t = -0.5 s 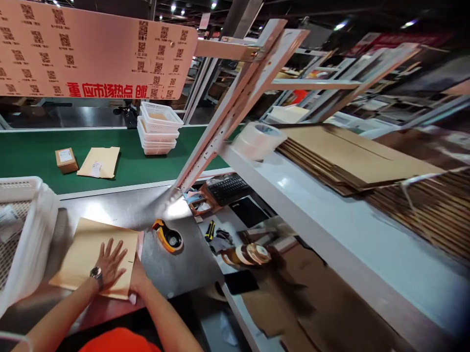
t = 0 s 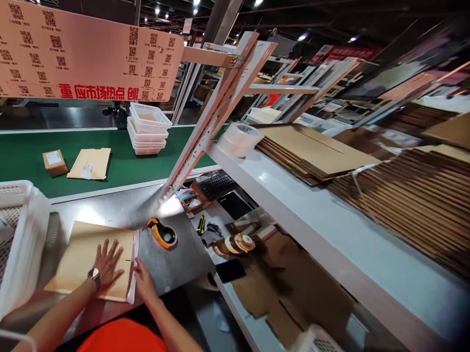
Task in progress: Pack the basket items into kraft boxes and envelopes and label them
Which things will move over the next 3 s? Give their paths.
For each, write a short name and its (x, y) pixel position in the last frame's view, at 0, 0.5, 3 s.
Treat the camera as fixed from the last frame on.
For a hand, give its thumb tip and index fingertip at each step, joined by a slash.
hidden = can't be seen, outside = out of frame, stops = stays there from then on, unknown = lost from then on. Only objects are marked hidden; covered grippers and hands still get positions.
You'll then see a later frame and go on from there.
left hand: (121, 268)/(123, 249) (122, 273)/(124, 252) (126, 285)/(124, 252)
right hand: (132, 272)/(131, 259) (131, 246)/(123, 251) (131, 268)/(129, 268)

